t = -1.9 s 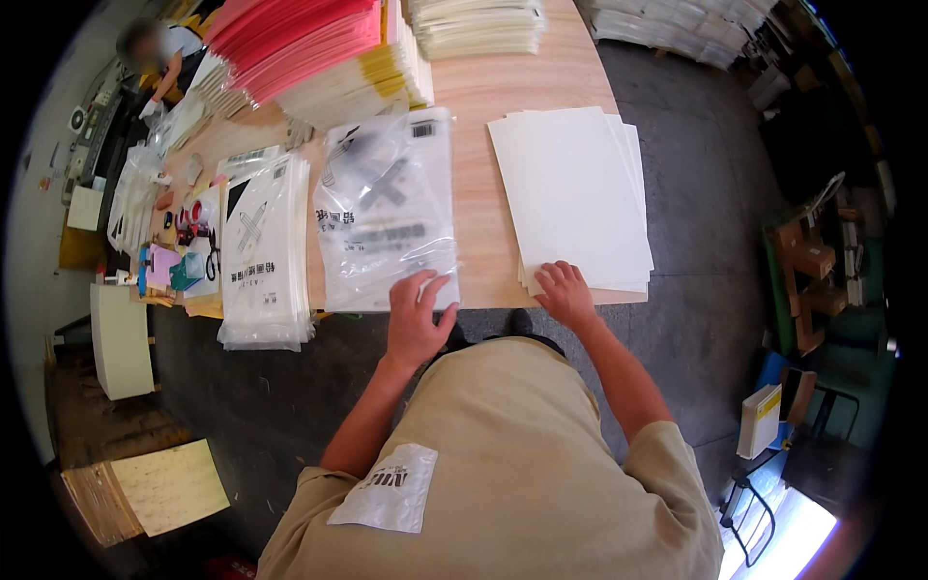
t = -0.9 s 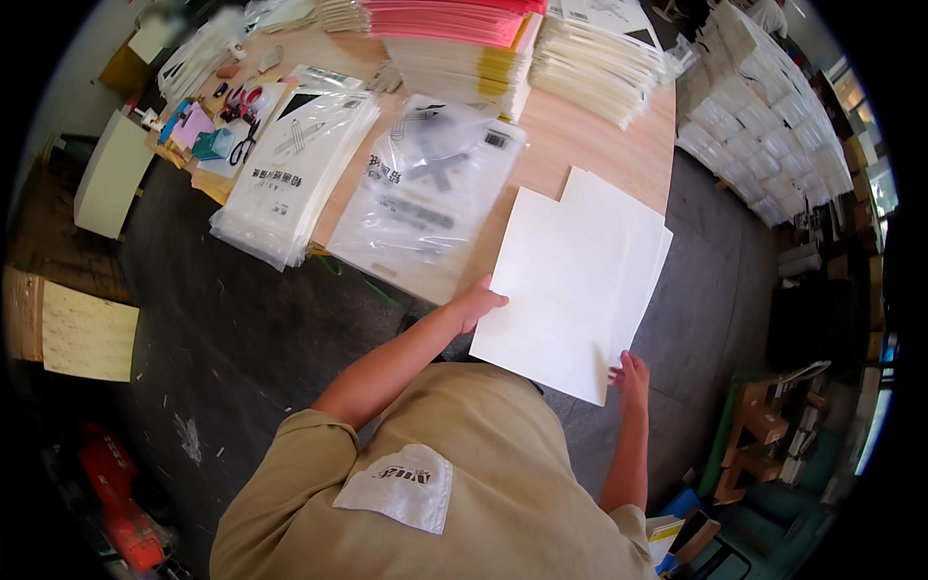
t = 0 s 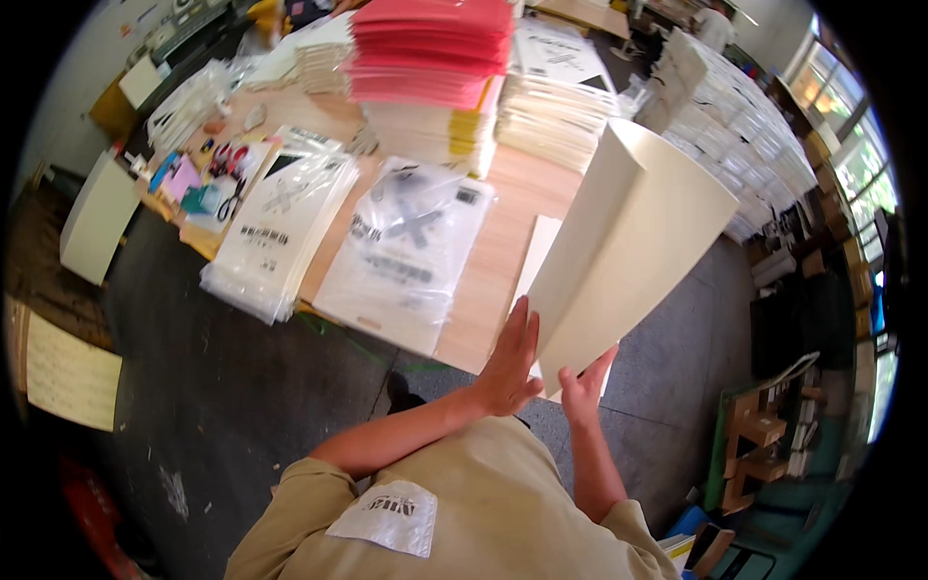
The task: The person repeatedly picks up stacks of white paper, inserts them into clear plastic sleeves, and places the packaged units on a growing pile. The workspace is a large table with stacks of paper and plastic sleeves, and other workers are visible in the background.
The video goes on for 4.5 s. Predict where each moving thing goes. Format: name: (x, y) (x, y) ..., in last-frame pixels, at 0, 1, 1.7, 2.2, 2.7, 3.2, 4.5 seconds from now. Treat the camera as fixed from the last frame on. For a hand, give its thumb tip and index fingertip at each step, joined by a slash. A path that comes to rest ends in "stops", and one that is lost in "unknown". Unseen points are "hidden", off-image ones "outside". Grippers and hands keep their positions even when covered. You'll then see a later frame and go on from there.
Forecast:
stack of white paper sheets: (621, 254) (509, 261) (498, 327) (447, 361) (450, 317) (447, 293) (405, 281)
clear printed plastic sleeve: (409, 244) (409, 244) (409, 244) (418, 229) (436, 250) (445, 267) (430, 270)
left hand: (545, 384)/(534, 312) (492, 360)/(465, 277) (363, 301)/(358, 278) (405, 275)/(405, 271) (435, 349)/(438, 345) (433, 388)/(442, 386) (358, 347)/(359, 342)
right hand: (558, 363)/(602, 327) (515, 381)/(532, 337) (492, 416)/(499, 402) (452, 445)/(464, 431) (450, 408)/(463, 394) (441, 370)/(451, 350) (426, 310)/(448, 301)

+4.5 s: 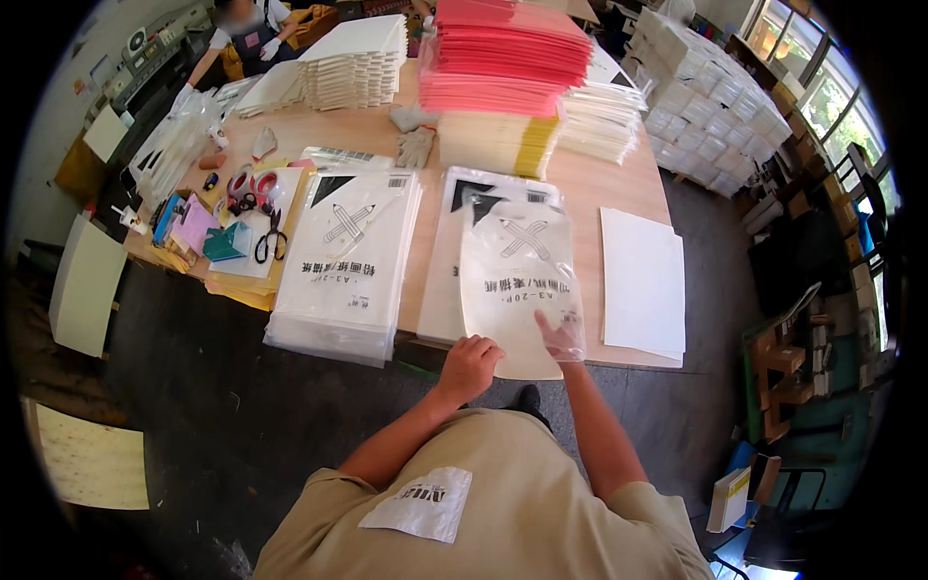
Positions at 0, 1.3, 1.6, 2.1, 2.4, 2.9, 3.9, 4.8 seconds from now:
stack of white paper sheets: (516, 290) (529, 275) (535, 249) (546, 281) (542, 283) (544, 285) (540, 274) (518, 282)
clear printed plastic sleeve: (518, 275) (525, 270) (531, 246) (543, 278) (540, 283) (541, 285) (538, 274) (519, 285)
left hand: (498, 365)/(500, 360) (489, 333)/(487, 328) (498, 298)/(492, 294) (503, 333)/(496, 328) (500, 360)/(501, 364) (498, 349)/(497, 339) (486, 332)/(484, 326) (463, 322)/(452, 292)
right hand: (539, 314)/(551, 300) (553, 328)/(570, 296) (568, 294)/(583, 262) (576, 323)/(589, 305) (578, 330)/(586, 320) (576, 335)/(586, 320) (565, 337)/(581, 316) (572, 319)/(569, 306)

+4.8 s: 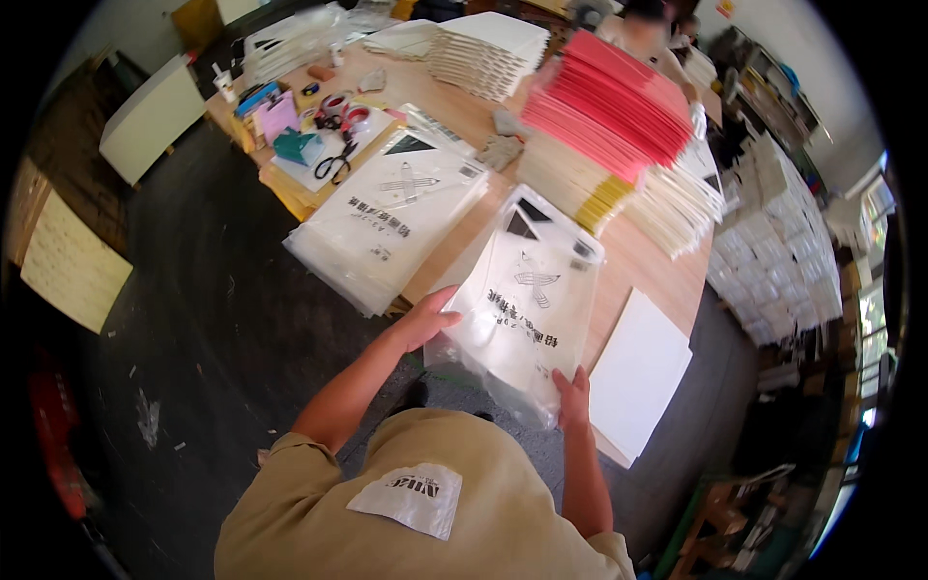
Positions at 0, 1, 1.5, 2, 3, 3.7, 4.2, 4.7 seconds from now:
stack of white paper sheets: (525, 307) (393, 201) (400, 203) (400, 205) (414, 205) stops
clear printed plastic sleeve: (525, 310) (390, 204) (398, 207) (398, 207) (415, 207) stops
clear printed plastic sleeve: (529, 220) (529, 220) (529, 220) (529, 220) (529, 220) (551, 269) (554, 274) (551, 300)
left hand: (459, 314)/(464, 285) (319, 253)/(318, 227) (365, 178)/(358, 172) (385, 183)/(385, 176) (440, 330)/(454, 318) (503, 337)/(531, 316) (511, 323)/(518, 322) (519, 333)/(513, 332)
right hand: (555, 366)/(559, 354) (396, 301)/(399, 301) (452, 218)/(463, 229) (442, 219)/(451, 236) (503, 370)/(513, 363) (537, 334)/(541, 342) (549, 331)/(552, 341) (530, 324)/(516, 324)

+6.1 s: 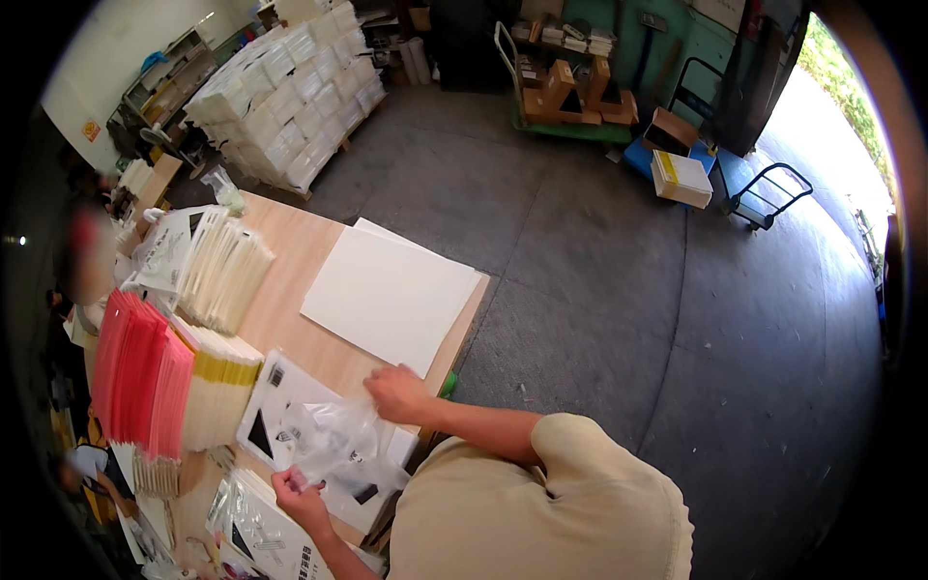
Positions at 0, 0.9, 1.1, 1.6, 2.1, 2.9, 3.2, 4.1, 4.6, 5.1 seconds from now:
stack of white paper sheets: (389, 297) (389, 297) (389, 297) (389, 297) (389, 297) (389, 297) (389, 297) (394, 306) (415, 326) (312, 272)
clear printed plastic sleeve: (336, 439) (310, 434) (286, 441) (312, 442) (323, 438) (304, 435) stops
left hand: (297, 468)/(298, 474) (313, 504)/(313, 504) (250, 511)/(248, 512) (320, 511)/(314, 502) (363, 488)/(313, 482) (319, 490)/(313, 488) (351, 508)/(313, 491) (391, 347)/(388, 340) (404, 374)/(388, 363) (374, 360)/(317, 375)
right hand: (377, 401)/(372, 391) (354, 397)/(349, 400) (302, 387)/(273, 387) (377, 431)/(355, 416) (390, 419)/(383, 414) (374, 452)/(361, 432) (434, 377)/(414, 363) (429, 353)/(421, 348) (444, 263)/(444, 286) (369, 296)/(354, 285)

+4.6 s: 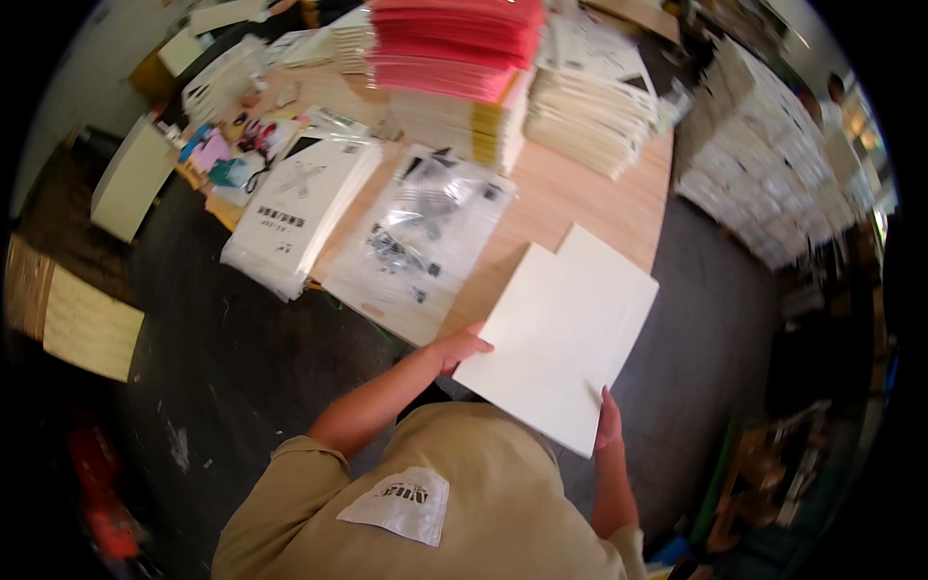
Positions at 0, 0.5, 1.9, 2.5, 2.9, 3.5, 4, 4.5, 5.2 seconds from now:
stack of white paper sheets: (545, 345) (602, 246) (500, 314) (438, 378) (396, 356) (435, 316) (453, 282) (412, 269) (394, 252)
clear printed plastic sleeve: (420, 232) (420, 232) (420, 232) (417, 221) (410, 227) (403, 259) (399, 254) (403, 251) (394, 248)
left hand: (495, 349)/(508, 329) (512, 344)/(496, 282) (378, 341)/(378, 277) (387, 252)/(390, 252) (392, 243)/(394, 245) (375, 368)/(385, 367) (351, 374)/(371, 378) (341, 291)/(346, 264) (349, 277)/(359, 275)
right hand: (606, 387)/(582, 385) (581, 337)/(593, 311) (456, 391)/(468, 381) (399, 435)/(414, 430) (367, 425)/(385, 417) (396, 368)/(410, 362) (410, 319)/(429, 324) (416, 307)/(448, 305) (402, 360)/(426, 351)

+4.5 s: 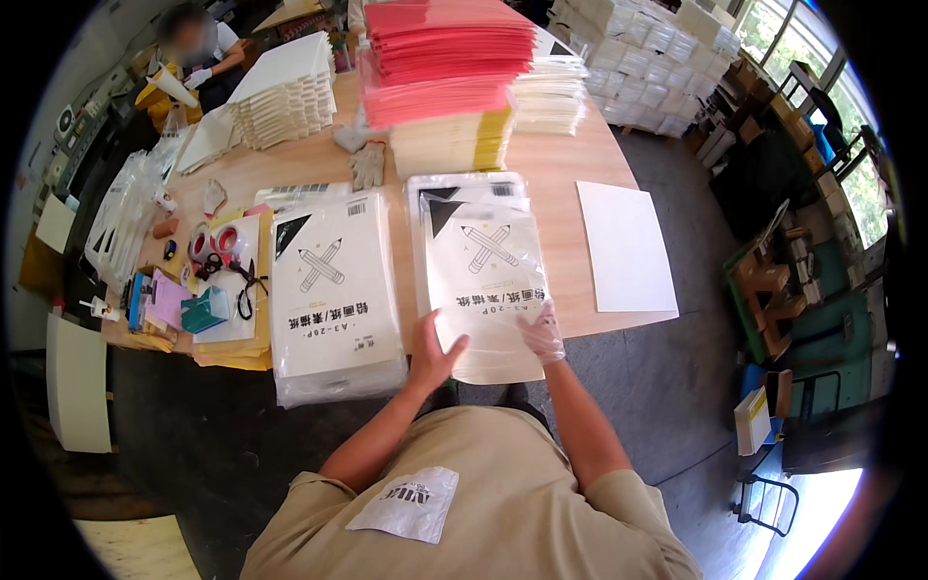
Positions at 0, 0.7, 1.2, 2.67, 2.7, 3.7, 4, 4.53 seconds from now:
stack of white paper sheets: (487, 290) (494, 277) (496, 278) (329, 301) (330, 298) (341, 284) stops
clear printed plastic sleeve: (486, 275) (491, 274) (494, 277) (331, 305) (332, 302) (342, 288) stops
clear printed plastic sleeve: (452, 188) (452, 188) (452, 188) (452, 188) (452, 188) (452, 188) (494, 252) (490, 249)
left hand: (470, 342)/(451, 316) (450, 330)/(450, 323) (452, 341)/(448, 328) (300, 383)/(294, 373) (298, 381)/(292, 372) (465, 372)/(463, 363) (501, 347)/(492, 315) (494, 312)/(495, 305)
right hand: (519, 316)/(539, 298) (571, 353)/(575, 335) (574, 319)/(564, 319) (408, 369)/(416, 375) (407, 369)/(416, 374) (538, 327)/(537, 319) (533, 301)/(533, 301) (531, 271)/(530, 277)

